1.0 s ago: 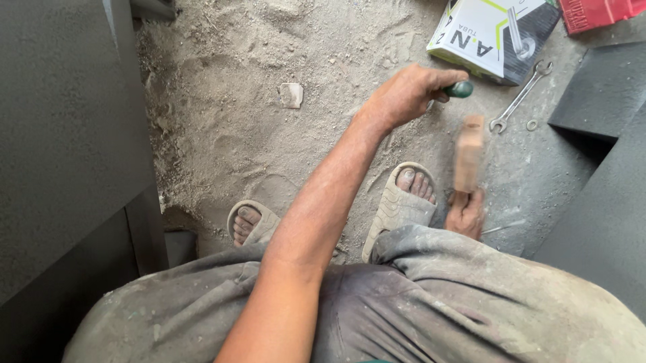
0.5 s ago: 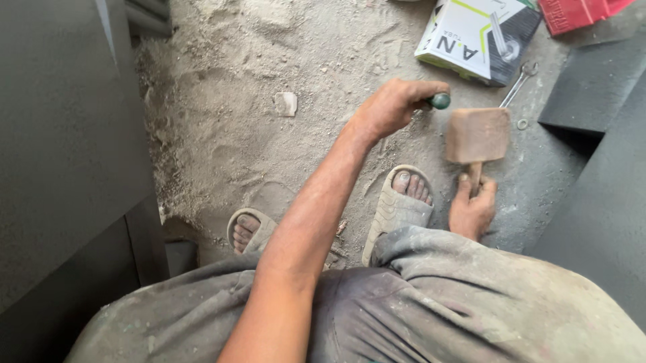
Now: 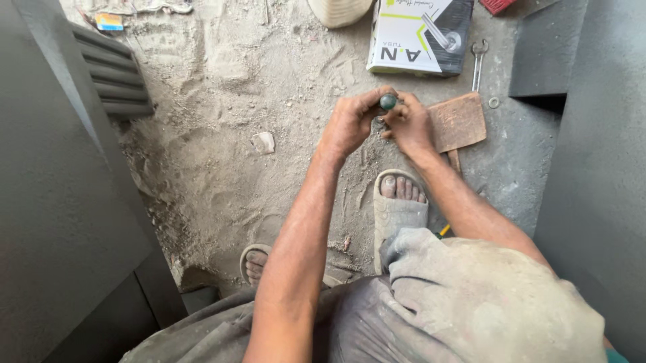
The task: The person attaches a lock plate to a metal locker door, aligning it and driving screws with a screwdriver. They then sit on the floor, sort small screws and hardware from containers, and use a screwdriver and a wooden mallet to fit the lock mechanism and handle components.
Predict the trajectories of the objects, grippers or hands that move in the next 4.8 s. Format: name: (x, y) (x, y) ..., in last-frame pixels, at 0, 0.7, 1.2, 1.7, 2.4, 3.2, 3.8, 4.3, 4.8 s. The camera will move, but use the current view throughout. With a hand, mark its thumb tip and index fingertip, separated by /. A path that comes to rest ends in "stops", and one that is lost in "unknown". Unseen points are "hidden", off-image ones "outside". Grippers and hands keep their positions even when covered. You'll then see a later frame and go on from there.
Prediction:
green-handled screwdriver: (388, 102) (388, 95) (382, 91) (361, 78) (363, 86) (370, 86) (376, 91) (386, 96) (391, 94)
left hand: (381, 107)/(392, 88) (385, 104)/(391, 82) (381, 100)/(386, 79) (367, 88)/(365, 66) (369, 95)/(369, 75) (376, 96)/(376, 75) (380, 100)/(384, 81) (384, 105)/(392, 85) (384, 103)/(396, 80)
right hand: (386, 110)/(387, 99) (385, 114)/(390, 99) (385, 115)/(390, 94) (397, 111)/(406, 98) (389, 123)/(392, 117) (390, 131)/(393, 126) (388, 123)/(389, 121) stops

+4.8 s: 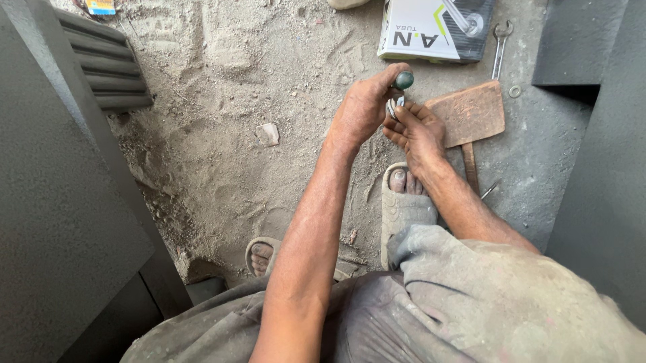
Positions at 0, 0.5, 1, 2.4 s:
green-handled screwdriver: (403, 81) (417, 79) (425, 74) (422, 75)
wooden mallet: (466, 117) (466, 117) (528, 103) (542, 60)
left hand: (394, 91)/(408, 66) (399, 85)/(420, 66) (402, 82)/(429, 63) (393, 90)/(423, 63)
right hand: (398, 109)/(399, 107) (462, 162)/(487, 159) (490, 150)/(513, 140) (521, 136)/(518, 130)

